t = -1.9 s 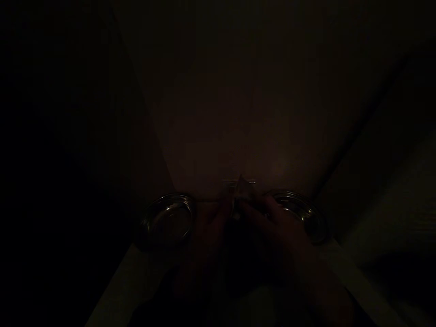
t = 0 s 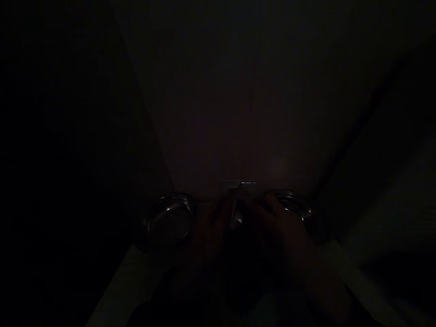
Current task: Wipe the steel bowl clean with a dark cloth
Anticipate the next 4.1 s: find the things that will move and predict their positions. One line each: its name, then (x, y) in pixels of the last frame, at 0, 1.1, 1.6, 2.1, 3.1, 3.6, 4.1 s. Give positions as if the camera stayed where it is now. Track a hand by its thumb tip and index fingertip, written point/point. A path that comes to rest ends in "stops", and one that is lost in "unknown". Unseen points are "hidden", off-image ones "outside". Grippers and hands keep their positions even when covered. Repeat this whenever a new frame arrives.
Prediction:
left hand: (231, 199)/(234, 201) (229, 200)/(234, 208) (224, 198)/(227, 210) (226, 198)/(230, 213) (223, 197)/(229, 205) (217, 195)/(223, 200) (219, 192)/(227, 206)
right hand: (252, 220)/(238, 203) (250, 222)/(235, 205) (250, 221)/(238, 207) (250, 221)/(237, 206) (249, 225)/(235, 208) (235, 227)/(225, 221) (234, 226)/(224, 217)

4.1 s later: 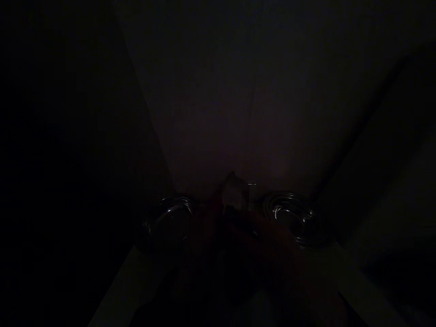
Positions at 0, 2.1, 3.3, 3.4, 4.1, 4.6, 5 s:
steel bowl: (234, 204) hidden (242, 205) (241, 207) (241, 215) (243, 216) (243, 205)
dark cloth: (242, 253) (250, 250) (245, 249) (244, 250) (250, 255) (257, 254) (247, 253)
right hand: (234, 227)/(224, 219) (254, 219)/(243, 203) (245, 227)/(232, 213) (250, 223)/(237, 208) (255, 217)/(244, 201) (257, 214)/(246, 200) (243, 228)/(229, 215)

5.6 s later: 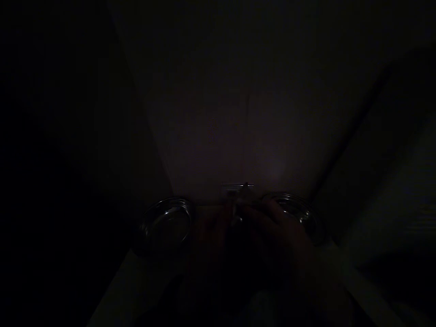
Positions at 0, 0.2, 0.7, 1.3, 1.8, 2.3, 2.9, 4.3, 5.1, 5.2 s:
dark cloth: (246, 254) (244, 253) (243, 254) (243, 252) (245, 251) (242, 252) (243, 250) (274, 241) stops
left hand: (230, 203)/(230, 215) (230, 201)/(230, 213) (222, 205)/(227, 210) (216, 204)/(224, 203) (219, 200)/(228, 211) (217, 197)/(226, 209) (222, 198)/(229, 211) (213, 198)/(213, 207) (210, 199)/(210, 208) (208, 199)/(209, 208)
right hand: (250, 225)/(237, 209) (250, 224)/(238, 210) (241, 232)/(229, 219) (244, 230)/(230, 218) (248, 226)/(234, 211) (248, 227)/(233, 212) (244, 230)/(229, 216) (276, 212)/(265, 198) (269, 214)/(264, 196) (268, 223)/(263, 201)

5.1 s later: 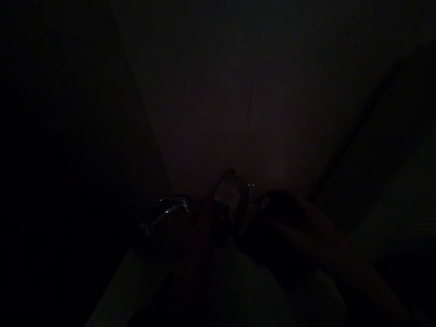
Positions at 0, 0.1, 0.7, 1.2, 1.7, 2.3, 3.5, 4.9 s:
dark cloth: (274, 239) (272, 239) (268, 220) (259, 233) (249, 235) (252, 236) (243, 234) (246, 238)
left hand: (207, 197)/(208, 207) (206, 197)/(207, 207) (219, 196)/(225, 205) (216, 195)/(224, 206) (214, 197)/(223, 207) (224, 201)/(232, 210) (218, 196)/(227, 206) (223, 201)/(230, 210)
right hand: (268, 213)/(264, 195) (267, 222)/(263, 199) (272, 198)/(270, 191) (250, 222)/(239, 208) (245, 226)/(232, 203) (242, 220)/(236, 197) (240, 225)/(233, 202) (243, 225)/(234, 207)

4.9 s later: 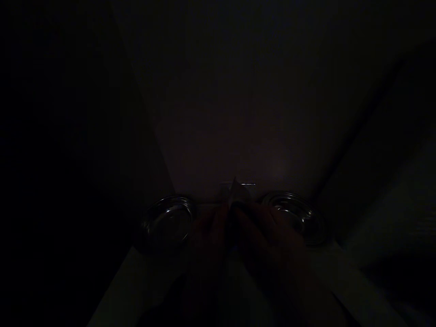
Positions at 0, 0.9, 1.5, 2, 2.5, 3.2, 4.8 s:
steel bowl: (236, 206) (235, 209) (236, 208) (239, 217) (239, 218) (232, 207) (228, 208)
dark cloth: (248, 239) (252, 241) (249, 242) (259, 242) (260, 243) (249, 252) (245, 250)
left hand: (225, 202)/(233, 211) (223, 204)/(230, 212) (222, 212)/(222, 210) (227, 201)/(234, 217) (226, 199)/(236, 214) (213, 195)/(221, 207) (207, 199)/(211, 204)
right hand: (245, 226)/(236, 208) (246, 227)/(235, 209) (244, 232)/(233, 213) (249, 224)/(240, 205) (248, 222)/(240, 203) (237, 238)/(226, 222) (237, 242)/(223, 223)

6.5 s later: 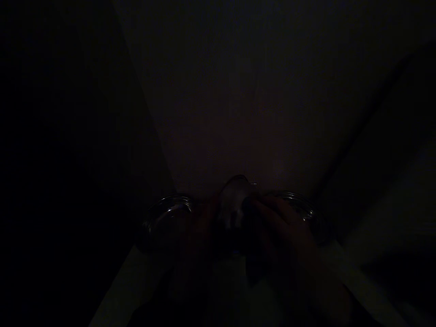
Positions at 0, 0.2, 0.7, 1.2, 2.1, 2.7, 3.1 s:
dark cloth: (258, 242) (250, 251) (250, 252) (251, 253) (251, 251) (255, 244) (254, 241)
right hand: (256, 221)/(247, 203) (247, 235)/(237, 216) (246, 237)/(235, 219) (248, 234)/(237, 218) (250, 233)/(238, 216) (253, 224)/(243, 206) (247, 227)/(241, 208)

